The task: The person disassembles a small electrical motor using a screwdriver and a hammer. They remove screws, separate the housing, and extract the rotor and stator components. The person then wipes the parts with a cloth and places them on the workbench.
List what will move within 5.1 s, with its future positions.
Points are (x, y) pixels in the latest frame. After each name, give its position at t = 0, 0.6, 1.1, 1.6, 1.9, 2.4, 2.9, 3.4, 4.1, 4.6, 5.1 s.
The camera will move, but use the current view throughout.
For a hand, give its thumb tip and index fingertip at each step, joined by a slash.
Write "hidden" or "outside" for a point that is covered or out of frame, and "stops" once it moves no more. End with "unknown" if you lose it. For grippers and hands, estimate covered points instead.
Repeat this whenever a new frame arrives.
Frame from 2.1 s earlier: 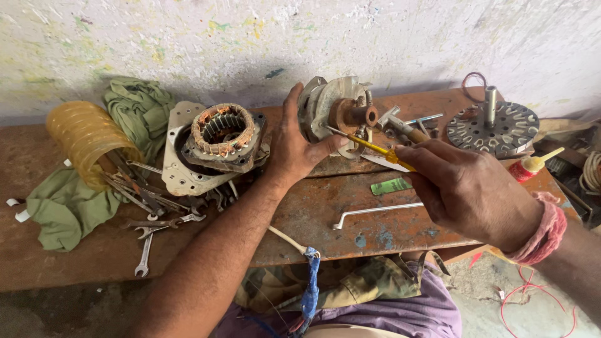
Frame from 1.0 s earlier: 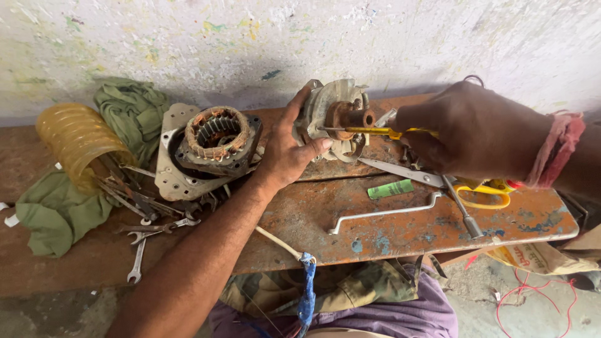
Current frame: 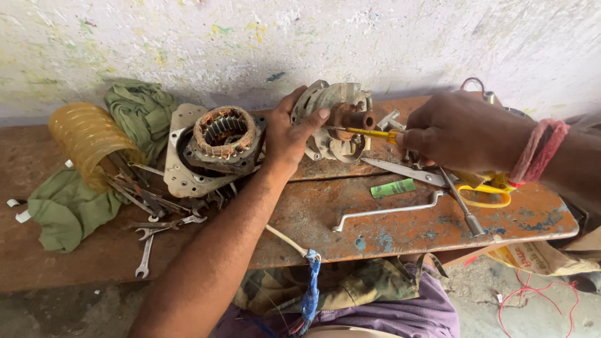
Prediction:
left hand: (326, 115)/(312, 88) (327, 108)/(314, 81) (329, 107)/(315, 84) (329, 106)/(315, 84) (329, 106)/(313, 82) (330, 106)/(316, 84) (330, 106)/(315, 84) (330, 104)/(314, 84) (325, 109)/(310, 84) (320, 105)/(311, 85) (316, 107)/(309, 84)
right hand: (396, 138)/(413, 153) (389, 139)/(421, 153) (401, 141)/(422, 150) (416, 146)/(424, 140) (397, 132)/(413, 152) (396, 135)/(422, 149) (404, 149)/(422, 153) (411, 138)/(415, 118) (402, 137)/(403, 123) (400, 140)/(402, 120) (403, 138)/(412, 118)

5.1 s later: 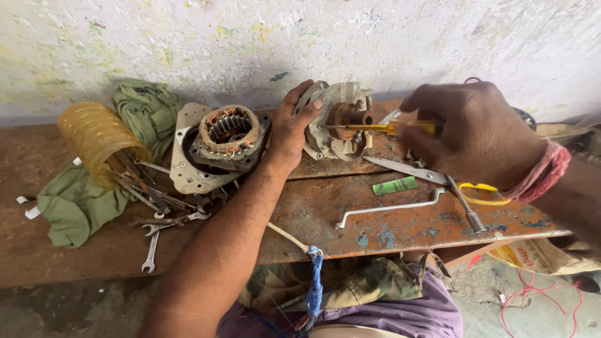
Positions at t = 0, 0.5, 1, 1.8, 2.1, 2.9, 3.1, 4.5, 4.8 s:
left hand: (320, 105)/(314, 83) (318, 103)/(313, 83) (318, 103)/(313, 81) (320, 105)/(312, 82) (320, 105)/(312, 83) (321, 104)/(313, 83) (321, 104)/(313, 84) (318, 131)/(328, 120) (327, 138)/(327, 121)
right hand: (406, 134)/(414, 114) (422, 122)/(416, 103) (425, 128)/(416, 113) (416, 143)/(413, 121) (413, 143)/(408, 123) (441, 114)/(441, 101) (421, 135)/(429, 114) (428, 144)/(443, 130) (435, 140)/(431, 132)

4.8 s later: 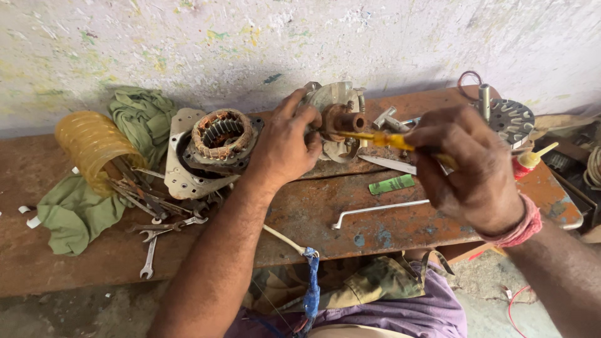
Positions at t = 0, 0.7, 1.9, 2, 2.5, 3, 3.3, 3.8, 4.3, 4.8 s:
yellow-handled screwdriver: (383, 140) (392, 156) (450, 154) (449, 156) (446, 155) (438, 157) (433, 158) (430, 159) (427, 159) (420, 163)
grey metal motor housing with rusty shaft: (332, 120) (330, 120) (324, 123) (324, 123) (324, 123) (324, 121) (325, 120) (332, 120) (329, 119) (319, 122)
left hand: (317, 142)/(315, 125) (312, 136)/(312, 117) (412, 156)/(404, 146) (408, 144)/(397, 143) (420, 155)/(417, 144) (344, 161)/(309, 141) (336, 143)/(294, 130) (331, 99)/(313, 118) (322, 89)/(293, 85) (304, 119)/(298, 116)
right hand: (417, 142)/(413, 134) (415, 167)/(424, 156) (456, 188)/(456, 176) (455, 191)/(457, 175) (457, 190)/(455, 176) (454, 192)/(451, 178) (447, 190)/(445, 178) (445, 190)/(444, 174) (441, 192)/(440, 181) (425, 193)/(436, 184)

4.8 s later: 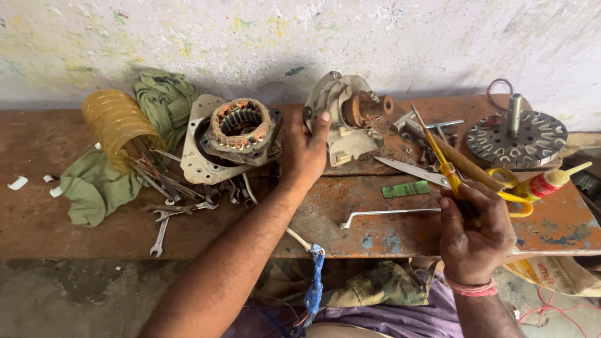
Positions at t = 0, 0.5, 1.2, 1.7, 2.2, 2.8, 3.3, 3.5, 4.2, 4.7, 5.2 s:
yellow-handled screwdriver: (447, 168) (443, 171) (414, 148) (468, 134) (357, 130) (432, 84) (414, 82) (410, 85) (404, 77) (370, 69) (354, 75)
left hand: (329, 112)/(323, 109) (333, 89)/(314, 84) (316, 93)/(318, 92) (323, 99)/(320, 92) (325, 96)/(311, 87) (322, 100)/(317, 91) (321, 101)/(319, 92) (322, 101)/(320, 92) (322, 101)/(318, 91) (324, 102)/(322, 106) (326, 98)/(322, 109)
right hand: (449, 200)/(462, 191) (453, 202)/(459, 195) (449, 163)/(454, 154) (421, 132)/(425, 114) (334, 142)/(348, 103) (436, 64)/(427, 43) (462, 51)/(477, 36) (455, 58)/(472, 38) (445, 44)/(464, 29) (391, 1)/outside (364, 14)/(369, 1)

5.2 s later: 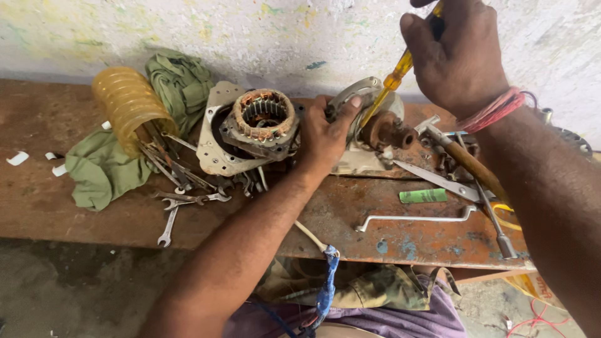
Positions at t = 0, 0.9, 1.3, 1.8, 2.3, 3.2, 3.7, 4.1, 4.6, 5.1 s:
yellow-handled screwdriver: (393, 81) (425, 146) (441, 138) (385, 130) (395, 122) (379, 98) (378, 90) (377, 83) (380, 68) (387, 66)
right hand: (414, 18)/(421, 5) (470, 135)/(497, 120) (482, 110)/(500, 103) (396, 110)/(415, 101) (411, 97)/(417, 101) (385, 39)/(385, 11) (383, 123)/(386, 142) (373, 47)/(380, 44) (379, 22)/(390, 15) outside/(389, 10)

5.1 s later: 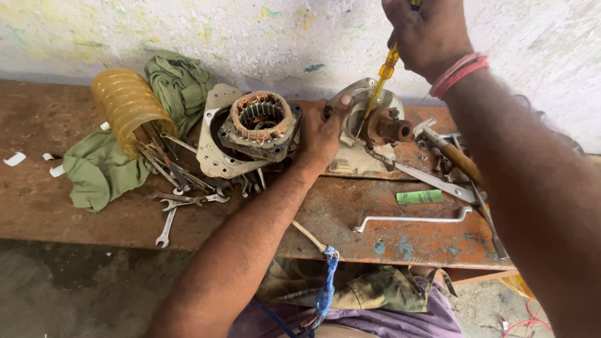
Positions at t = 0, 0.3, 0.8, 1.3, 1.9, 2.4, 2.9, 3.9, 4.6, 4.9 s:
yellow-handled screwdriver: (387, 70) (387, 71) (382, 78) (369, 98) (425, 155) (383, 184) (365, 209) (406, 169) (389, 135) (396, 93)
left hand: (344, 100)/(348, 118) (340, 101)/(345, 118) (347, 101)/(348, 115) (357, 103)/(344, 126) (360, 101)/(349, 109) (362, 105)/(346, 115) (354, 98)/(342, 119) (351, 100)/(341, 116) (351, 99)/(339, 117) (346, 101)/(341, 115)
right hand: outside/(389, 16) outside/(390, 21) outside/(395, 18) outside/(358, 25) (398, 145)/(402, 173) (374, 239)/(384, 248) (340, 270)/(350, 274) (494, 215)/(445, 221) (508, 97)/(447, 132) (442, 1)/(429, 35)

